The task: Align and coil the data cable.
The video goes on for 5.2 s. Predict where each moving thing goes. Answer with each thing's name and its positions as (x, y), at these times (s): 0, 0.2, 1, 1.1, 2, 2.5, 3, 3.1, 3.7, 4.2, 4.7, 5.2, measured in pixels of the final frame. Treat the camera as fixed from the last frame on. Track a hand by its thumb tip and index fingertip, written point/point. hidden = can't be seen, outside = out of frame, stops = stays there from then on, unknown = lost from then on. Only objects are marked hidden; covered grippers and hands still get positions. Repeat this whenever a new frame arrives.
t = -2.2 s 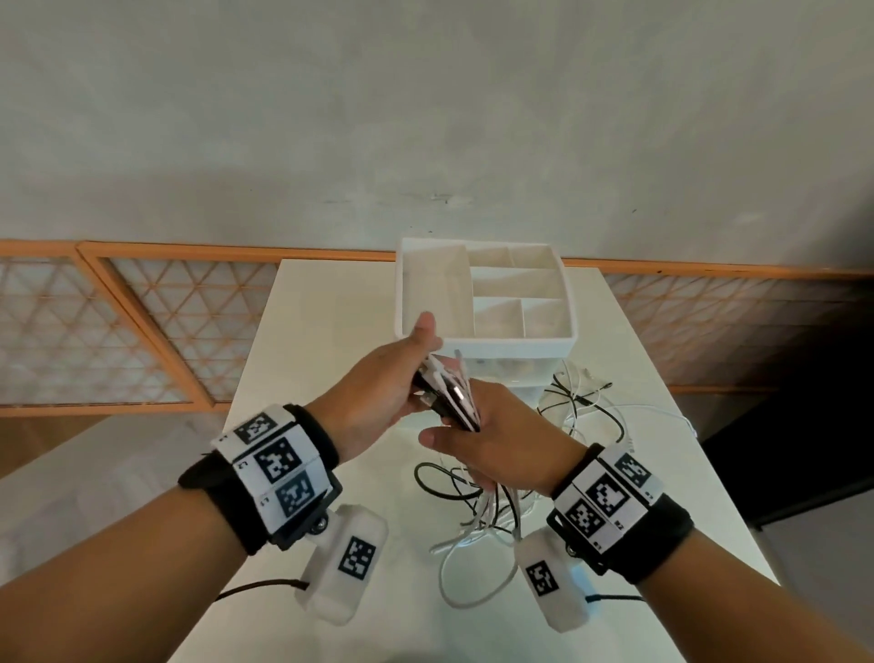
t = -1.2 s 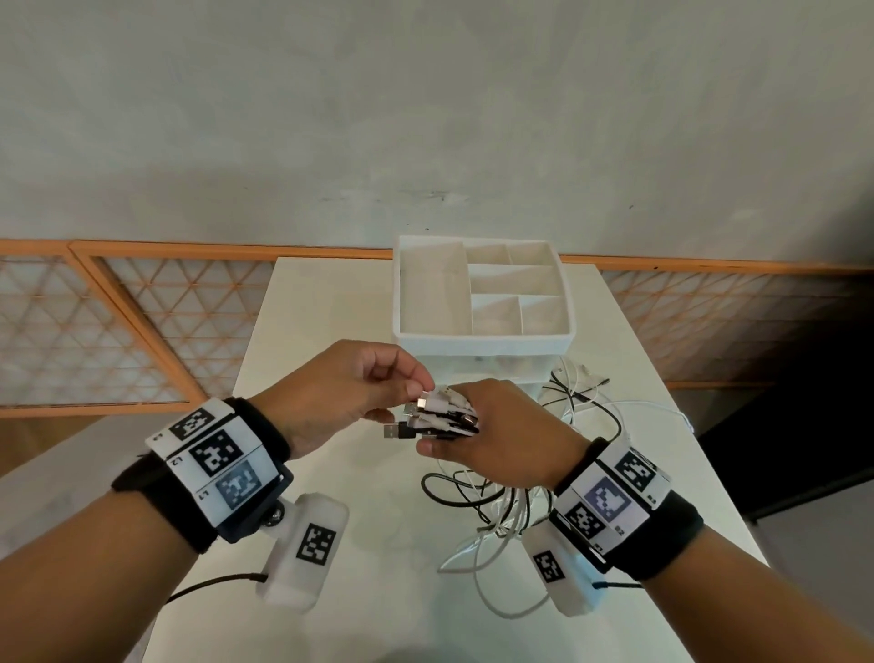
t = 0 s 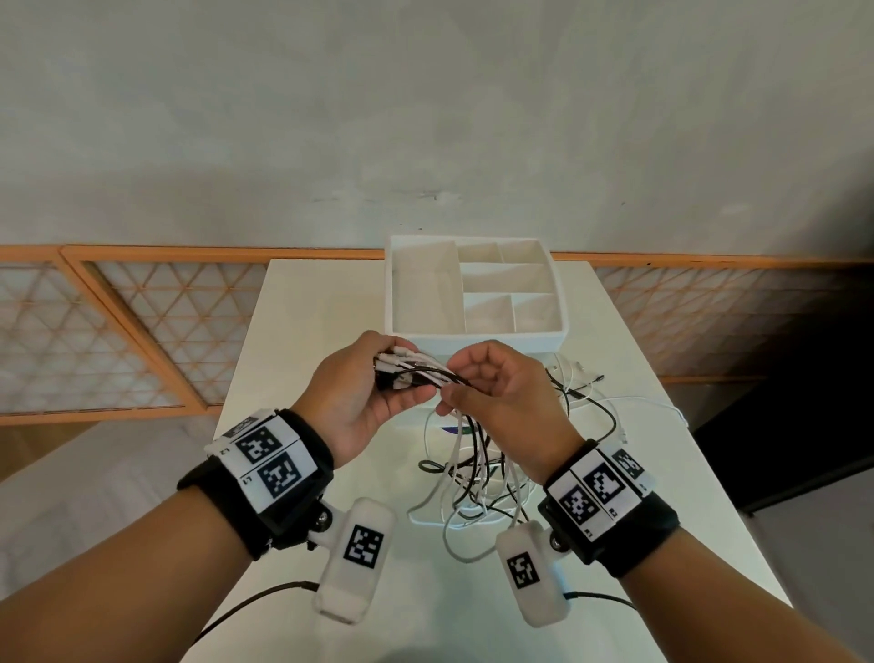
bundle of black and white data cables: (478, 454) (475, 449) (483, 448) (487, 450) (476, 479) (489, 466) (495, 445) (501, 413) (459, 351) (490, 401) (542, 305) (476, 366)
left hand: (400, 337)/(416, 352) (395, 338)/(410, 345) (412, 329)/(418, 353) (414, 328)/(425, 351) (438, 331)/(421, 346) (418, 358)/(399, 356) (484, 302)/(464, 360) (463, 281)/(438, 346) (355, 226)/(347, 278) (478, 276)/(458, 314) (428, 289)/(385, 342) (442, 247)/(412, 297)
right hand: (448, 390)/(453, 374) (456, 385)/(448, 373) (444, 370)/(438, 359) (443, 369)/(437, 352) (422, 382)/(418, 359) (470, 400)/(454, 411) (459, 353)/(450, 341) (495, 354)/(504, 339) (557, 407)/(597, 432) (468, 356)/(481, 342) (607, 275)/(633, 300) (526, 371)/(531, 307)

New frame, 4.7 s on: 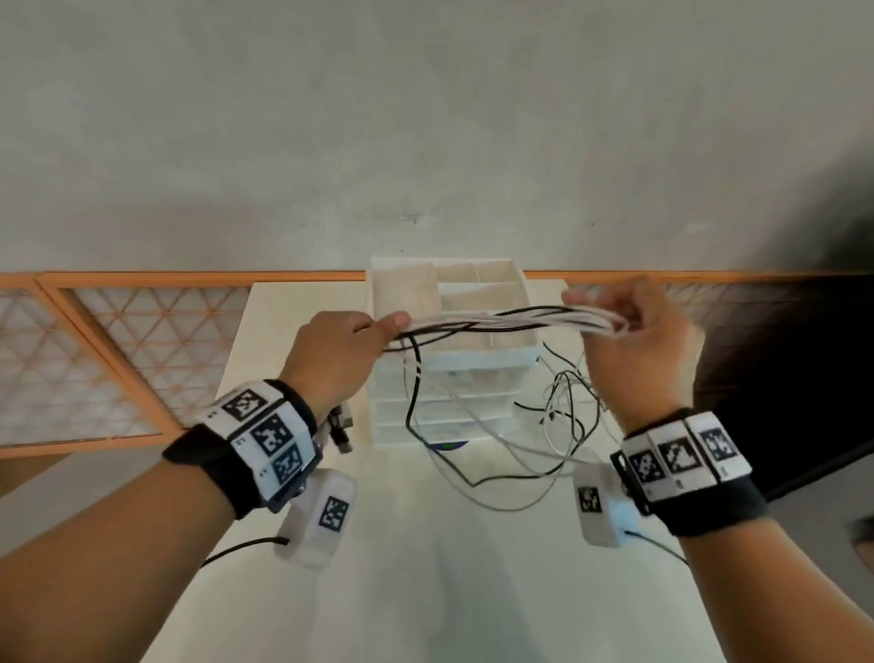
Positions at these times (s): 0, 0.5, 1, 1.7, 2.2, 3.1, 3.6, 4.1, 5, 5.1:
bundle of black and white data cables: (512, 321) (451, 380) (474, 328) (493, 336) (456, 455) (477, 333) (441, 351) (465, 390) (484, 345) (483, 381)
left hand: (405, 309)/(366, 360) (417, 269)/(389, 316) (382, 288)/(354, 338) (382, 371)/(386, 423) (537, 291)/(514, 337) (444, 264)/(439, 311) (389, 284)/(387, 332) (439, 341)/(408, 380) (456, 264)/(450, 306) (480, 289)/(466, 310)
right hand: (571, 293)/(595, 315) (498, 383)/(502, 323) (540, 360)/(535, 347) (556, 282)/(561, 307) (517, 317)/(551, 319) (571, 390)/(556, 385) (621, 403)/(620, 389) (699, 293)/(679, 300) (519, 350)/(521, 324) (471, 338)/(495, 338)

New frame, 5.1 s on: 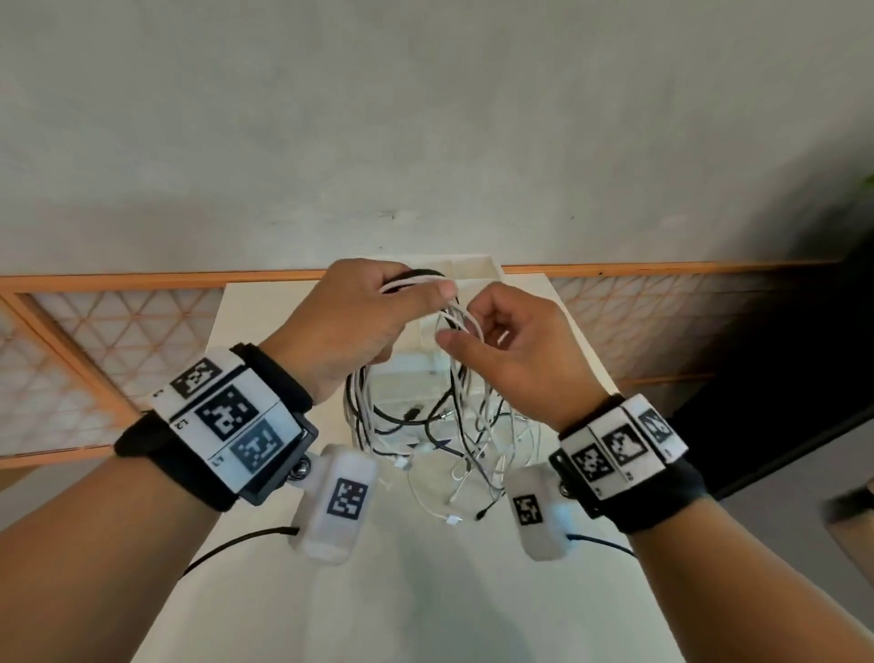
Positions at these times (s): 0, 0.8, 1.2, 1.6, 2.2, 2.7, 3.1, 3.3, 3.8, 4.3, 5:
bundle of black and white data cables: (457, 383) (436, 387) (421, 346) (399, 384) (394, 376) (399, 366) (399, 351) (410, 366) (427, 353) (429, 326) (389, 314)
left hand: (451, 288)/(439, 310) (433, 349)/(417, 374) (402, 305)/(397, 303) (373, 338)/(356, 361) (382, 354)/(342, 388) (359, 295)/(344, 316) (357, 294)/(369, 328) (366, 311)/(376, 338) (383, 315)/(411, 352) (370, 292)/(398, 328) (334, 255)/(351, 277)
right hand: (445, 338)/(470, 338) (552, 305)/(544, 318) (496, 408)/(516, 436) (544, 374)/(543, 390) (644, 323)/(624, 328) (605, 395)/(610, 411) (617, 389)/(615, 417) (562, 502)/(555, 453) (427, 412)/(442, 432) (530, 430)/(536, 435) (579, 440)/(586, 462)

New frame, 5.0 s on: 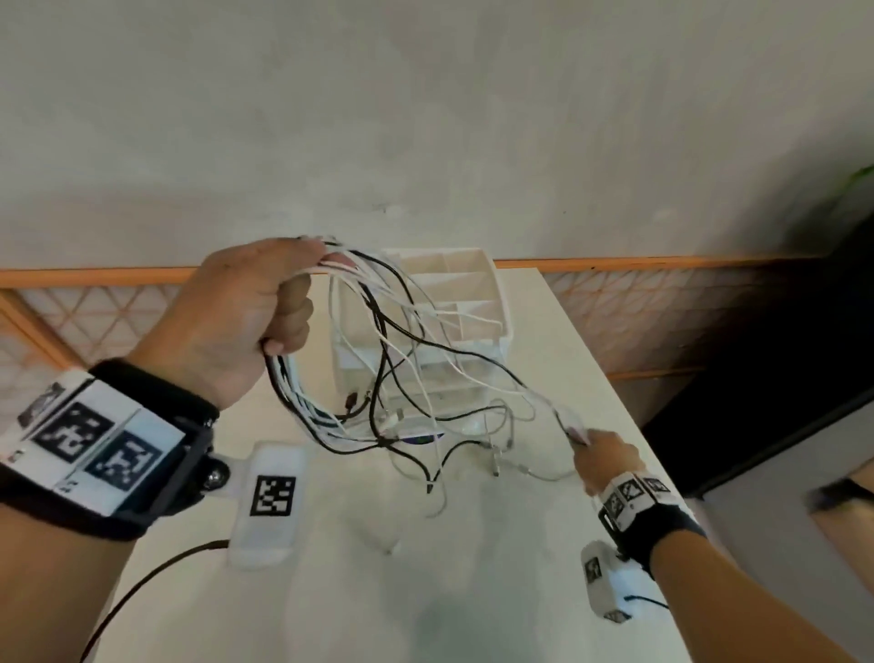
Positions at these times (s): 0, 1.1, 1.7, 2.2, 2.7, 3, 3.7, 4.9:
bundle of black and white data cables: (380, 308) (473, 261) (466, 270) (475, 280) (470, 299) (493, 261) (488, 321) (461, 336)
left hand: (322, 246)/(339, 268) (410, 224)/(438, 258) (413, 218)/(451, 227) (441, 273)/(468, 274) (442, 243)/(444, 281) (470, 251)/(486, 267) (493, 288)/(491, 292) (423, 290)/(399, 358)
right hand: (571, 433)/(577, 454) (565, 383)/(577, 359) (539, 430)/(540, 427) (561, 373)/(578, 377) (553, 468)/(572, 473) (560, 431)/(569, 452) (557, 341)/(563, 293) (571, 358)/(559, 370)

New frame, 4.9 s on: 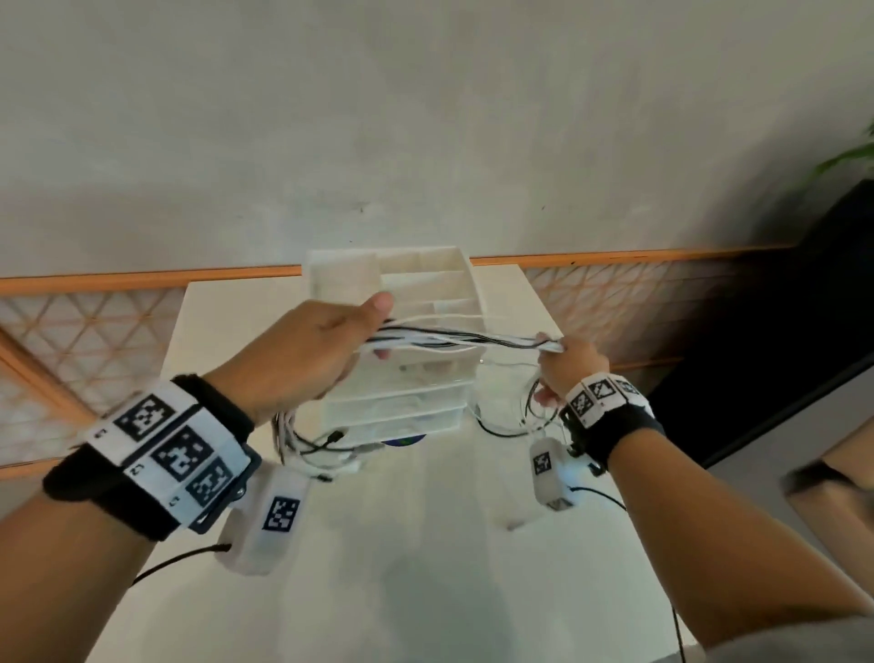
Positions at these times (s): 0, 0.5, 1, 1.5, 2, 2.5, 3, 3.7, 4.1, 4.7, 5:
bundle of black and white data cables: (437, 336) (440, 350) (436, 402) (418, 383) (409, 388) (423, 393) (412, 398) (430, 526) (439, 534) (430, 504) (428, 514)
left hand: (391, 292)/(370, 362) (359, 340)/(329, 403) (384, 403)/(375, 407) (397, 398)/(401, 392) (388, 390)/(385, 412) (389, 404)/(391, 398) (382, 337)/(369, 349) (350, 305)/(384, 351) (411, 356)/(394, 394) (336, 311)/(307, 298) (412, 367)/(356, 406)
right hand: (549, 355)/(538, 367) (565, 317)/(558, 304) (560, 460)/(547, 406) (423, 396)/(400, 364) (409, 396)/(391, 376) (399, 401)/(393, 360) (386, 389)/(380, 354) (367, 422)/(354, 350) (378, 412)/(381, 329) (391, 396)/(390, 411) (382, 401)/(373, 394)

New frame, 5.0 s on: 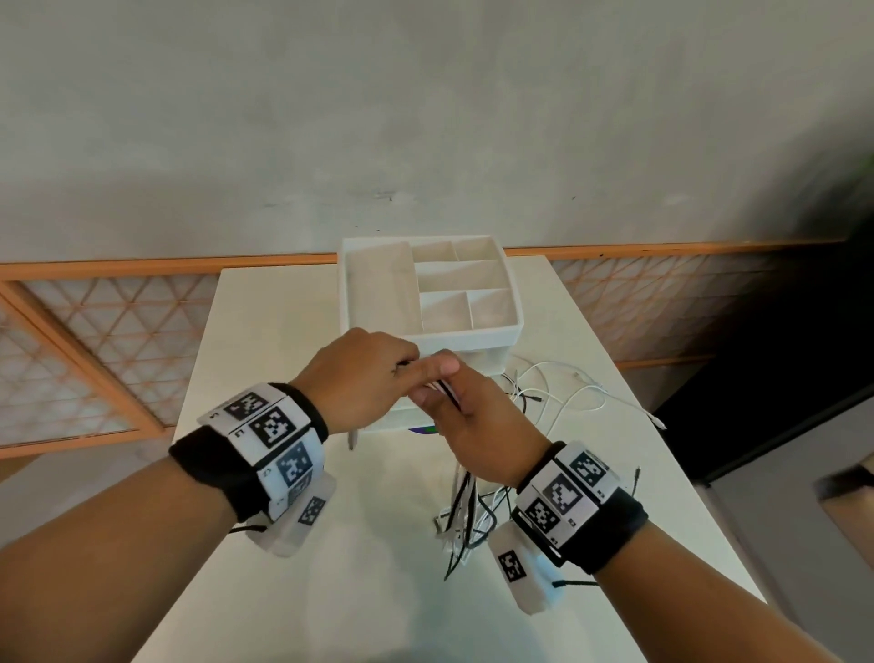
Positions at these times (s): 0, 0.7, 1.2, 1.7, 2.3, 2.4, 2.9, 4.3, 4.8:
bundle of black and white data cables: (464, 499) (492, 412) (443, 378) (435, 378) (409, 340) (404, 336) (422, 388) (427, 403) (431, 378)
left hand: (452, 354)/(393, 392) (425, 398)/(374, 428) (449, 331)/(440, 389) (424, 386)/(408, 415) (390, 294)/(459, 365) (365, 296)/(472, 369) (465, 388)/(455, 405) (463, 387)/(446, 407) (427, 410)/(414, 423)
right hand: (420, 387)/(411, 380) (540, 413)/(537, 396) (415, 394)/(412, 320) (426, 385)/(422, 367) (416, 358)/(411, 310) (409, 361)/(401, 312) (444, 361)/(407, 295) (480, 410)/(497, 423) (492, 383)/(537, 404)

